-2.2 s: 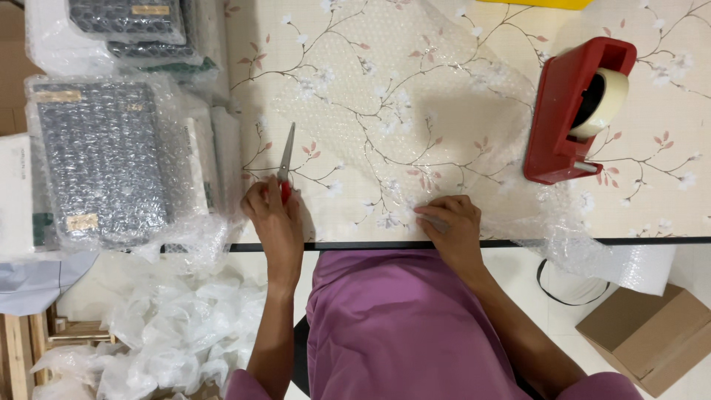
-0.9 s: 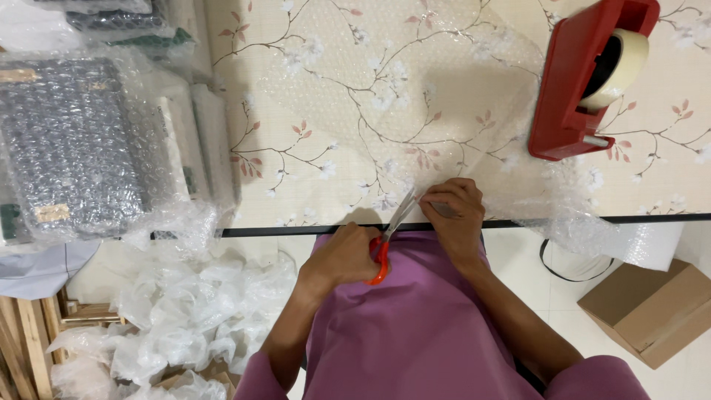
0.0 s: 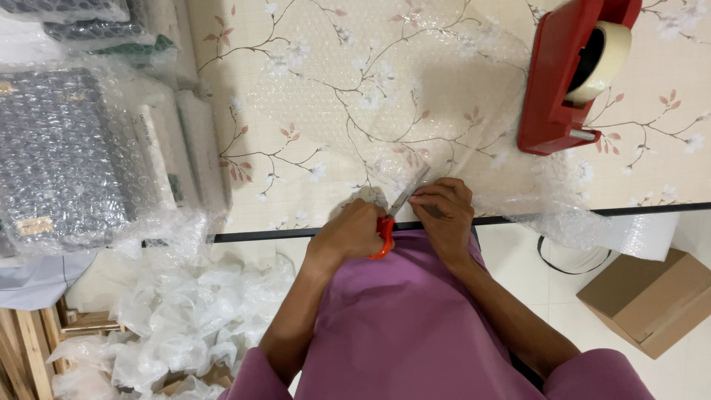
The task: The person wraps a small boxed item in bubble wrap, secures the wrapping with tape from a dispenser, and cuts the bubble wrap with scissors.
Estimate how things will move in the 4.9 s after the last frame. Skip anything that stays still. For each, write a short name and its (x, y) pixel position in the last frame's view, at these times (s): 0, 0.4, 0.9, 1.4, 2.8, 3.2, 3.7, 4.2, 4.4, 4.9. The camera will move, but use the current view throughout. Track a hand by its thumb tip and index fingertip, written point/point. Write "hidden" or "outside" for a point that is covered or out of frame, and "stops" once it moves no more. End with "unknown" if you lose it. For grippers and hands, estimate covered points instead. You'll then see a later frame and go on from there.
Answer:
red-handled scissors: (392, 213) (384, 215) (405, 200) (420, 180) (484, 106) (486, 105) (495, 97) (433, 134) (358, 157) (260, 138)
cut sheet of bubble wrap: (383, 89) (384, 89) (390, 86) (389, 80) (404, 49) (404, 49) (404, 49) (404, 49) (404, 49) (396, 80)
left hand: (377, 241)/(382, 235) (370, 240)/(376, 234) (389, 231)/(392, 225) (406, 209)/(407, 203) (458, 127)/(457, 118) (459, 128)/(458, 119) (470, 111)/(473, 104) (411, 157)/(415, 149) (352, 194)/(354, 167) (276, 161)/(260, 149)
right hand: (410, 196)/(410, 199) (412, 195)/(422, 180) (421, 194)/(418, 191) (427, 190)/(422, 192) (419, 193)/(416, 190) (419, 192)/(416, 191) (422, 194)/(416, 193) (416, 201)/(418, 186) (431, 154)/(433, 144) (400, 113)/(408, 64)

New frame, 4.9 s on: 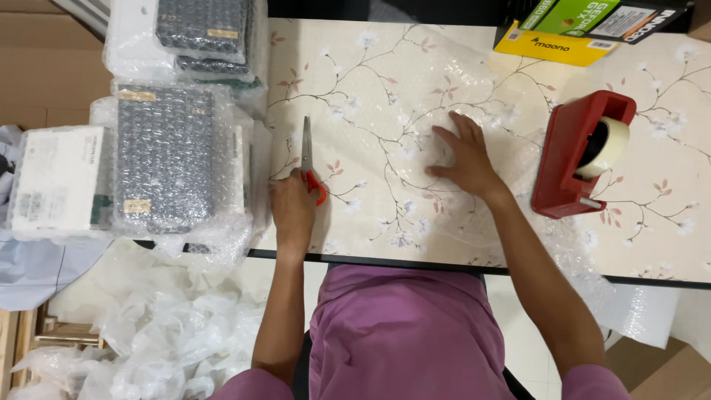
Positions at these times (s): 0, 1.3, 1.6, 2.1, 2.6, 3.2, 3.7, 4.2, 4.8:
red-handled scissors: (308, 169) (292, 170) stops
cut sheet of bubble wrap: (428, 139) (409, 156) (382, 149) (400, 153) stops
small dark cable box: hidden outside outside outside outside (416, 120) (420, 133) (417, 137) (417, 139)
left hand: (314, 192)/(301, 179) (398, 155)/(377, 123) (364, 52)/(327, 19) outside (331, 2)/outside (407, 169)/(392, 137) (405, 177)/(396, 152) (399, 181)/(390, 156) (392, 171)/(380, 150)
right hand: (429, 166)/(441, 128) (415, 158)/(424, 120) (365, 70)/(378, 32) outside outside (432, 152)/(444, 134) (429, 172)/(442, 152) (428, 177)/(441, 155) (425, 172)/(443, 143)

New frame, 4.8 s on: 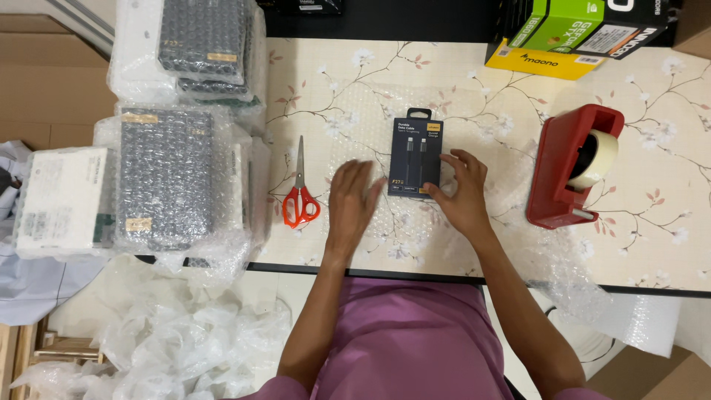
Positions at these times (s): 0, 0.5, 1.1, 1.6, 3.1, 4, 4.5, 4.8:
cut sheet of bubble wrap: (409, 167) (406, 165) (421, 161) (422, 162) (435, 162) (433, 162) (421, 160) (419, 158)
left hand: (392, 187)/(379, 166) (346, 158)/(332, 158) (434, 157)/(427, 156) (433, 174)/(434, 155) (437, 166)/(437, 159) (433, 163)/(434, 152) (423, 167)/(430, 153) (401, 172)/(410, 141)
right hand: (424, 187)/(441, 159) (413, 187)/(420, 157) (416, 188)/(420, 160) (457, 156)/(455, 141) (487, 154)/(491, 157) (473, 141)/(477, 143) (425, 137)/(429, 133) (428, 137)/(412, 134)

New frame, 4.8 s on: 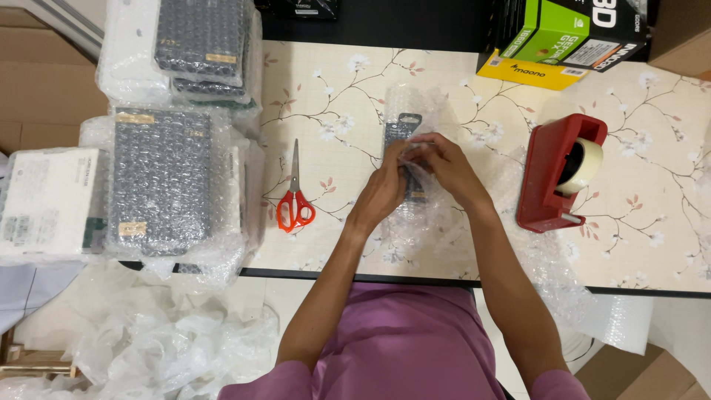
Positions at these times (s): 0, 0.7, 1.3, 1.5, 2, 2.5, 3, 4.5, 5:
small dark cable box: (407, 158) (406, 158) (405, 159) (405, 159) (406, 159) (407, 159) (409, 157) (422, 150) (423, 148)
strip of clear tape: hidden hidden hidden hidden hidden hidden hidden (596, 193) (575, 216)
left hand: (398, 176)/(408, 145) (397, 205)/(399, 208) (411, 201)/(408, 178) (411, 203)/(409, 181) (411, 204)/(410, 182) (407, 207)/(409, 183) (402, 186)/(404, 172) (410, 180)/(408, 159) (411, 178)/(408, 157)
right hand: (424, 141)/(409, 139) (410, 175)/(404, 147) (403, 144)/(401, 129) (395, 110)/(406, 111) (397, 86)/(398, 82) (393, 87)/(394, 81) (409, 174)/(409, 160) (577, 202)/(575, 208) (575, 227)/(570, 235)

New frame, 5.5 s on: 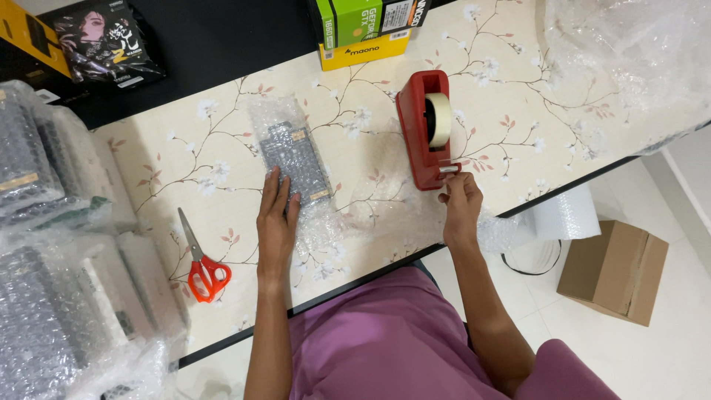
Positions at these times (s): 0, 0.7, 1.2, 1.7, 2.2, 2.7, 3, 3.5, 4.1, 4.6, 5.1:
cut sheet of bubble wrap: (297, 172) (296, 175) (299, 174) (311, 174) (311, 175) (305, 178) (300, 177) (299, 178) (299, 177) (303, 174) (305, 174)
small dark cable box: (295, 166) (295, 167) (299, 167) (311, 166) (310, 167) (303, 173) (299, 173) (297, 175) (297, 172) (301, 170) (303, 169)
strip of clear tape: (448, 169) (447, 167) (446, 167) (444, 172) (408, 212) (291, 181) (279, 181) (276, 171) (274, 170) (277, 170) (281, 171)
left hand: (299, 196)/(288, 177) (297, 195)/(287, 176) (303, 195)/(294, 177) (312, 195)/(304, 176) (310, 195)/(301, 177) (308, 200)/(301, 184) (290, 196)/(276, 182) (266, 176)/(269, 186) (266, 170)/(270, 184) (270, 170)/(272, 183) (278, 176)/(257, 169)
right hand: (447, 175)/(451, 188) (447, 174)/(448, 182) (446, 177)/(448, 186) (443, 179)/(448, 184) (417, 200)/(414, 210) (292, 178)/(281, 143) (286, 178)/(270, 153) (294, 169)/(278, 154) (293, 185)/(277, 157) (290, 182)/(283, 177) (289, 183)/(282, 176)

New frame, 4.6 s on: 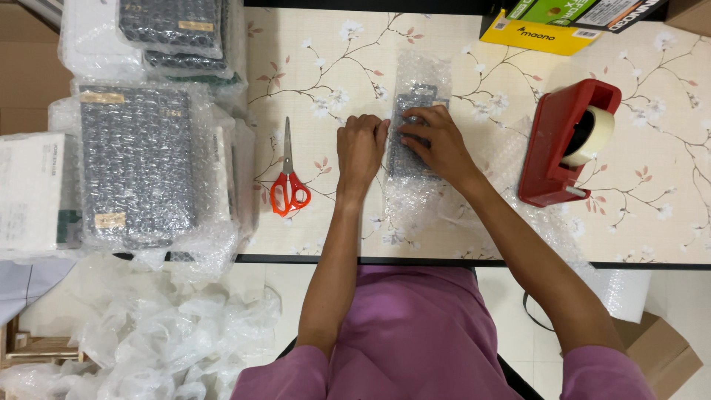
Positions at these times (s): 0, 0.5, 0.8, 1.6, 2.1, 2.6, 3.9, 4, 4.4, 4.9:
cut sheet of bubble wrap: (418, 138) (419, 138) (418, 136) (406, 117) (404, 126) (402, 119) (423, 115) (426, 113) stops
small dark cable box: (418, 132) (419, 133) (418, 132) (405, 109) (404, 130) (402, 129) (422, 118) (425, 116) stops
left hand: (389, 120)/(382, 134) (389, 129)/(374, 114) (381, 136)/(388, 132) (367, 157)/(386, 130) (388, 184)/(401, 179) (401, 161)/(394, 141) (445, 181)/(438, 157) stops
right hand: (401, 140)/(398, 132) (401, 140)/(397, 131) (408, 141)/(400, 131) (428, 159)/(427, 126) (419, 183)/(408, 170) (412, 161)/(425, 144) (597, 183)/(577, 188) (589, 177)/(569, 183) (601, 157)/(589, 170) (587, 198)/(578, 205)

